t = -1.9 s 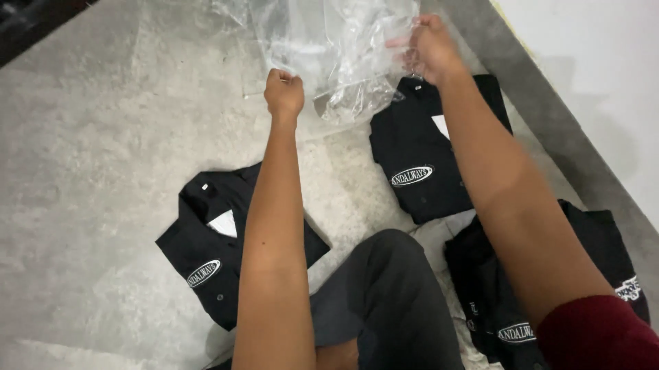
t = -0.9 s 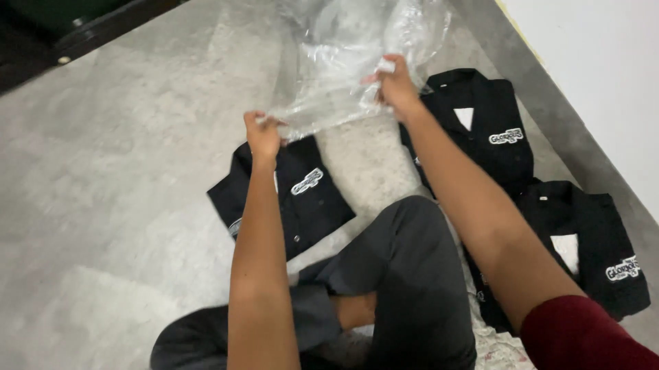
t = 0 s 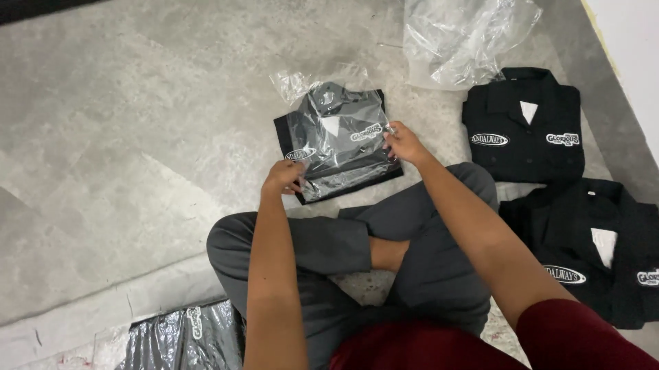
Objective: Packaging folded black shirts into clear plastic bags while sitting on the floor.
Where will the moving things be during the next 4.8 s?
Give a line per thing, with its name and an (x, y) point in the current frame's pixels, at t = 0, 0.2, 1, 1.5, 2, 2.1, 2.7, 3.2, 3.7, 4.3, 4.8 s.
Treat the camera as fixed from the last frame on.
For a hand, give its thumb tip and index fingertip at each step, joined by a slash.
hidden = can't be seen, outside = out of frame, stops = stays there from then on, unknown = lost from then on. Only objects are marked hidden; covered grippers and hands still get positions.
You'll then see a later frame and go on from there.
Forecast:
clear plastic bag: (335, 132) (333, 134) (331, 129) (335, 127) (332, 127) (332, 131) (331, 122) (334, 118) (326, 106) (330, 113) (332, 112)
left hand: (303, 170)/(302, 174) (300, 169)/(300, 177) (279, 101)/(276, 103) (282, 98)/(284, 98) (266, 100)/(270, 101) (265, 99)/(269, 101) (337, 63)/(350, 63) (335, 71)/(348, 65) (333, 90)/(324, 94) (301, 184)/(296, 189) (288, 178)/(287, 179)
right hand: (384, 135)/(387, 129) (386, 131)/(392, 125) (324, 195)/(327, 191) (325, 191)/(331, 192) (328, 193)/(333, 194) (329, 186)/(331, 185) (383, 137)/(401, 140) (390, 151)/(403, 159) (388, 131)/(405, 139) (387, 149)/(393, 150) (396, 151)/(395, 147)

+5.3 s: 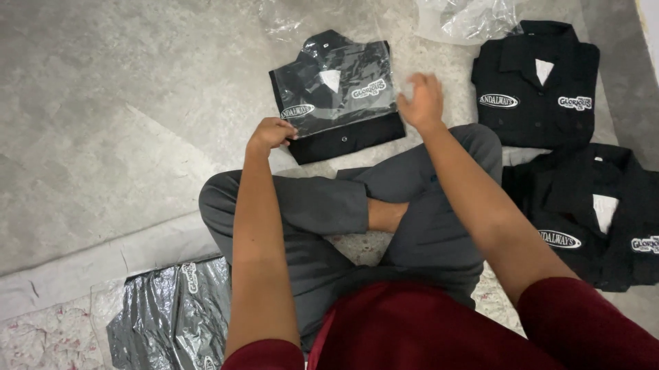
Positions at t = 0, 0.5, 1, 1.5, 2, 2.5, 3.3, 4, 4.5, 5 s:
clear plastic bag: (332, 67) (332, 62) (329, 59) (322, 62) (323, 75) (310, 88) (286, 104) (281, 99) (274, 99) (251, 87)
folded black shirt: (337, 100) (337, 100) (337, 100) (337, 100) (337, 100) (337, 100) (337, 100) (336, 97) (343, 83) (341, 89)
left hand: (296, 134)/(292, 131) (301, 126)/(301, 132) (299, 130)/(299, 131) (289, 120)/(277, 110) (323, 132)/(310, 117) (310, 126)/(291, 111) (304, 129)/(292, 113) (319, 124)/(298, 95) (315, 122)/(289, 98) (309, 120)/(288, 98)
right hand: (399, 98)/(405, 87) (304, 146)/(309, 143) (297, 145)/(308, 145) (354, 121)/(353, 104) (338, 138)/(337, 127) (338, 139)/(340, 127) (362, 112)/(370, 108) (367, 68)/(372, 74) (378, 71)/(388, 88) (347, 120)/(353, 135)

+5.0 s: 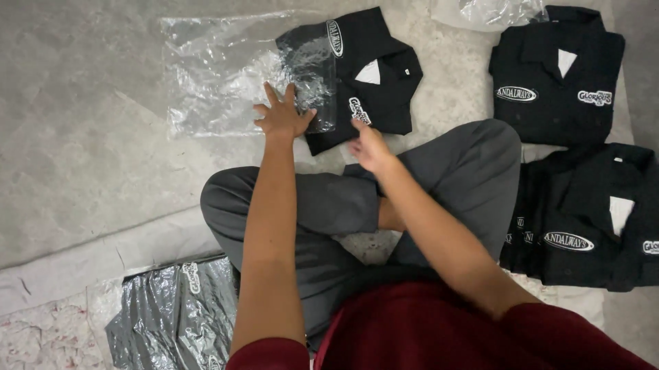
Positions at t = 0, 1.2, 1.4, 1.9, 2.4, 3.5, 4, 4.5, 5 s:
clear plastic bag: (249, 75) (246, 98) (240, 101) (224, 107) (221, 108) (222, 109) (220, 102) stops
folded black shirt: (348, 80) (367, 81) (367, 81) (367, 81) (367, 81) (367, 81) (367, 81) (365, 75) (365, 76)
left hand: (313, 112)/(289, 87) (318, 127)/(295, 98) (311, 131)/(290, 102) (305, 130)/(282, 100) (302, 133)/(285, 104) (303, 133)/(288, 102) (344, 120)/(339, 92) (339, 104)/(336, 81) (338, 126)/(337, 93)
right hand: (354, 113)/(359, 128) (346, 123)/(352, 95) unknown

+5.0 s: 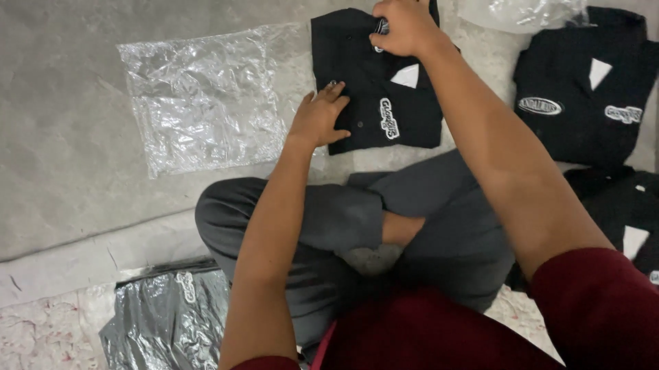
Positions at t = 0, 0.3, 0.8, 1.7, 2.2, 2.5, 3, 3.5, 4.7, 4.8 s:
folded black shirt: (379, 82) (385, 104) (388, 121) (391, 128) (387, 124) (384, 121) (386, 116) (388, 115) (388, 78) (385, 71)
left hand: (346, 134)/(347, 98) (341, 134)/(333, 107) (338, 154)/(320, 118) (356, 166)/(351, 117) (346, 165)/(352, 115) (346, 162)/(351, 123) (339, 152)/(350, 123) (342, 150)/(350, 122) (342, 82)/(334, 78) (333, 76)/(326, 78)
right hand: (370, 37)/(373, 15) (381, 92)/(381, 76) (378, 146)/(380, 127) (357, 157)/(353, 118) (391, 133)/(407, 93) (389, 130)/(406, 93) (389, 125)/(406, 89) (388, 126)/(405, 88) (408, 68)/(414, 33) unknown

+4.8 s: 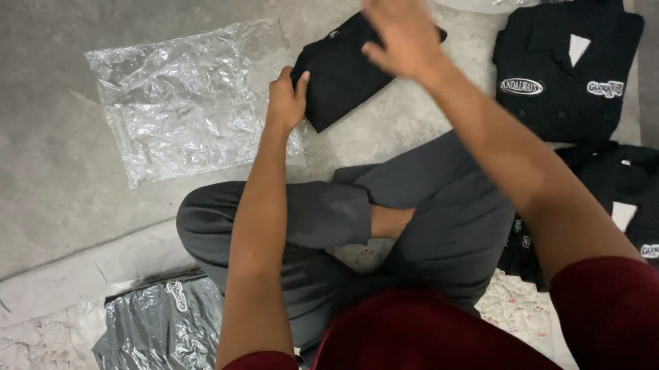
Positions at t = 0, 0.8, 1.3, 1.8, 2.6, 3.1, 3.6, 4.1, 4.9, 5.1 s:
clear plastic bag: (194, 102) (194, 102) (194, 102) (194, 102) (194, 102) (201, 110) (201, 106) (209, 107) (234, 100) (245, 92)
folded black shirt: (358, 64) (357, 57) (359, 55) (375, 87) (360, 94) (366, 68) (361, 63) (354, 67) stops
left hand: (307, 73)/(301, 75) (301, 70)/(300, 84) (308, 68)/(309, 71) (324, 106)/(334, 98) (307, 101)/(307, 90) (298, 109)/(291, 99) (286, 95)/(282, 101) (279, 90)/(286, 93) (305, 82)/(312, 68) (321, 84)/(329, 73)

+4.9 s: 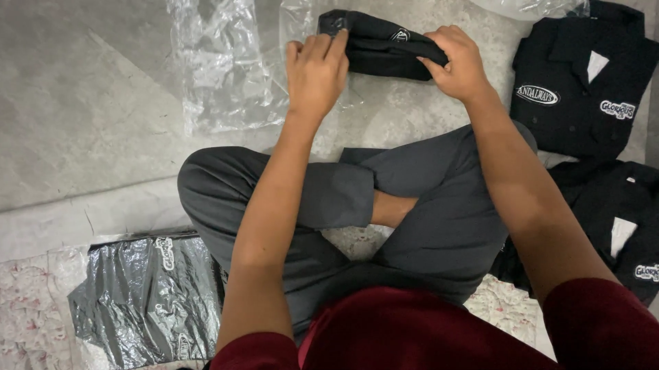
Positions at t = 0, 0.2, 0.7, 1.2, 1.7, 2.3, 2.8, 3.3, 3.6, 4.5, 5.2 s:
clear plastic bag: (257, 60) (270, 52) (282, 50) (287, 45) (299, 49) (302, 56) (295, 66) stops
folded black shirt: (383, 46) (380, 45) (369, 39) (363, 35) (360, 35) (341, 32) (337, 47) (337, 51) (337, 50) (348, 59) (345, 62)
left hand: (334, 47)/(344, 32) (349, 51)/(360, 38) (371, 57)/(380, 44) (374, 54)/(383, 41) (386, 58)/(394, 45) (388, 57)/(398, 44) (387, 58)/(397, 46) (394, 59)/(402, 46) (393, 59)/(402, 46) (400, 61)/(395, 41) (374, 78)/(357, 64)
right hand: (418, 55)/(421, 42) (417, 53)/(418, 42) (404, 49)/(405, 40) (402, 44)/(403, 36) (402, 48)/(401, 34) (390, 42)/(379, 18) (385, 47)/(373, 31) (379, 51)/(374, 30) (378, 53)/(372, 31) (396, 50)/(394, 17) (381, 83)/(379, 51)

